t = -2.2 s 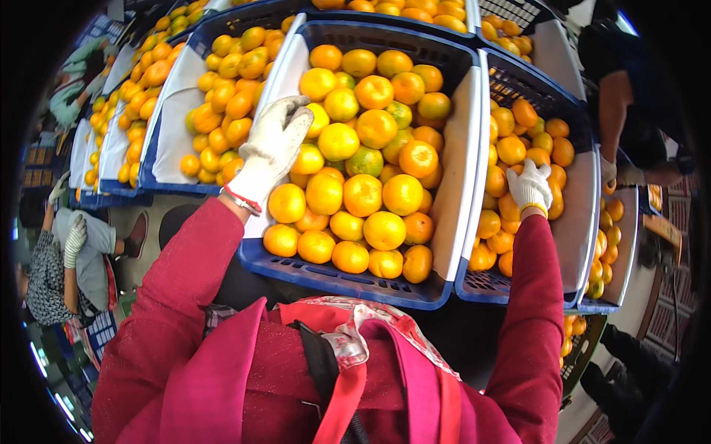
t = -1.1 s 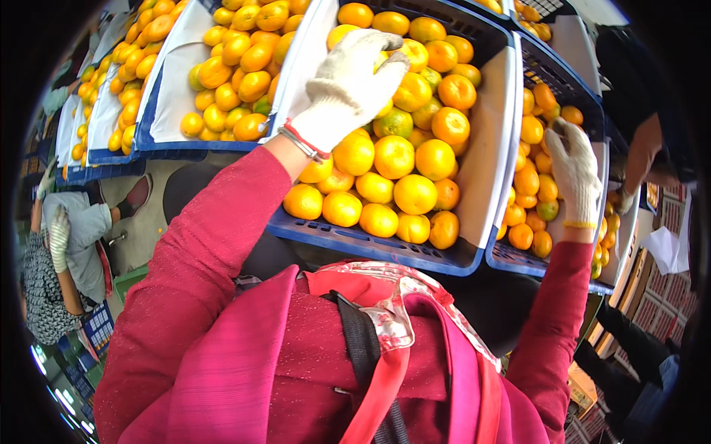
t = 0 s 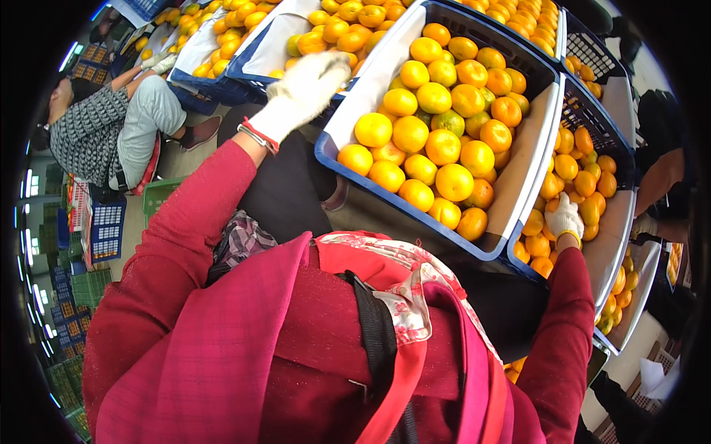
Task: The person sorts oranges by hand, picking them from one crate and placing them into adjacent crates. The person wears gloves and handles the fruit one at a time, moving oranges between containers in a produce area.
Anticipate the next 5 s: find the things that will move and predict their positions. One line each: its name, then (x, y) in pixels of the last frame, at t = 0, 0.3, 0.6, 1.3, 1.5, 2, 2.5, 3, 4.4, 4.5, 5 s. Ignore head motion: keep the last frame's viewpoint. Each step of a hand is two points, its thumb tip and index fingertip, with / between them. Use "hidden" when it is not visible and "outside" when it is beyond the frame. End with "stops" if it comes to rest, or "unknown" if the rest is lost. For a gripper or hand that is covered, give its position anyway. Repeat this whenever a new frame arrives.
orange: hidden hidden hidden hidden hidden (548, 266) (548, 266) (543, 268) (367, 150) stops
left hand: (347, 72)/(346, 61) (386, 134)/(391, 96) (375, 149)/(376, 115) (365, 123)/(375, 94) (403, 172)/(428, 153) (340, 243)/(338, 239) (320, 263)/(314, 261) (349, 236)/(359, 228) (349, 116)/(355, 112) (350, 117)/(355, 113) (359, 138)/(363, 112)
right hand: (547, 209)/(563, 193) (575, 223)/(583, 222) (558, 244)/(560, 245) (576, 202)/(579, 201) (590, 303)/(606, 295) (495, 333)/(506, 336) (487, 348)/(500, 348) (548, 258)/(553, 256) (354, 161)/(383, 135) stops

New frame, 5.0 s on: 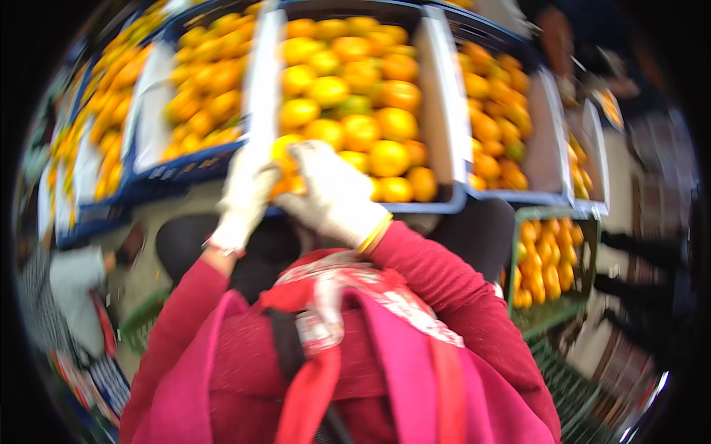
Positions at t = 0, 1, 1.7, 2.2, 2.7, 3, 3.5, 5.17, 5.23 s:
orange: hidden hidden hidden hidden (508, 131) (330, 107) (303, 153) (287, 155) (287, 155)
left hand: (274, 171)/(264, 144) (255, 156)/(232, 133) (260, 183)/(257, 166) (254, 187)/(251, 169) (277, 178)/(273, 163) (284, 170)/(259, 135) (287, 173)/(263, 134) (274, 174)/(279, 140) (277, 162)/(285, 129)
right hand: (286, 194)/(295, 154) (493, 269)/(506, 268) (462, 153)/(469, 135) (472, 168)/(480, 170) (504, 140)/(517, 128) (330, 122)/(354, 85) (285, 142)/(301, 125) (464, 160)/(460, 148) (470, 155)/(469, 147)

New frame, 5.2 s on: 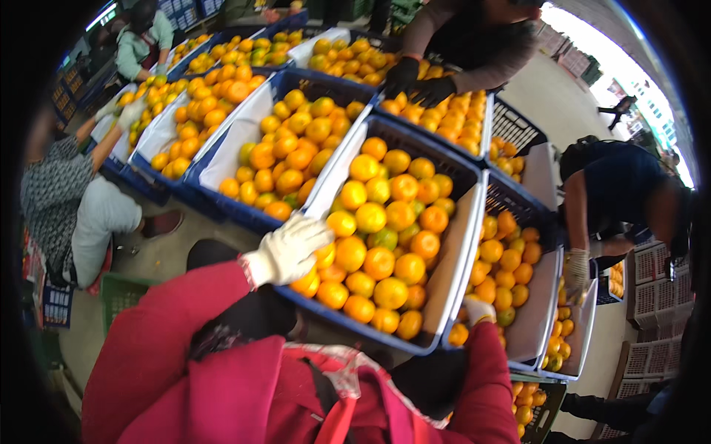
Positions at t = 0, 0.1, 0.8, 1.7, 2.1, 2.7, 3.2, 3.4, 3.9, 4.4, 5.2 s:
large orange: hidden hidden (351, 254) (335, 279) (347, 278) (363, 277) (333, 283) (349, 281) (332, 281) (335, 281) (335, 287)
left hand: (307, 262)/(325, 239) (314, 254)/(333, 233) (320, 249)/(338, 232) (317, 252)/(334, 231) (318, 250)/(337, 231) (323, 258)/(338, 236) (329, 264)/(334, 230) (329, 255)/(340, 232) (329, 261)/(337, 231) (324, 271)/(334, 229) (332, 288)/(335, 232)
right hand: (459, 313)/(461, 302) (466, 311)/(469, 303) (337, 278)/(355, 253) (316, 279)/(335, 273) (295, 273)/(329, 265) (348, 282)/(376, 268) (328, 296)/(357, 278) (341, 283)/(368, 271) (325, 292)/(354, 286) (324, 301)/(349, 293) (493, 299)/(511, 301)

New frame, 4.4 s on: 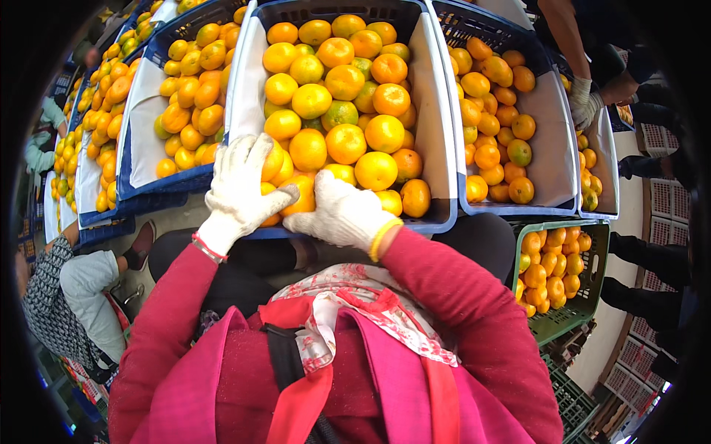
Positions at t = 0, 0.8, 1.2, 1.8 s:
orange: hidden (494, 119) (314, 143) hidden
left hand: (283, 190)/(266, 140) (299, 203)/(268, 143) (300, 192)/(273, 137) (296, 187)/(312, 141)
right hand: (293, 225)/(322, 198) (496, 136)/(516, 134) (332, 132)/(331, 118) (312, 165)/(315, 146)

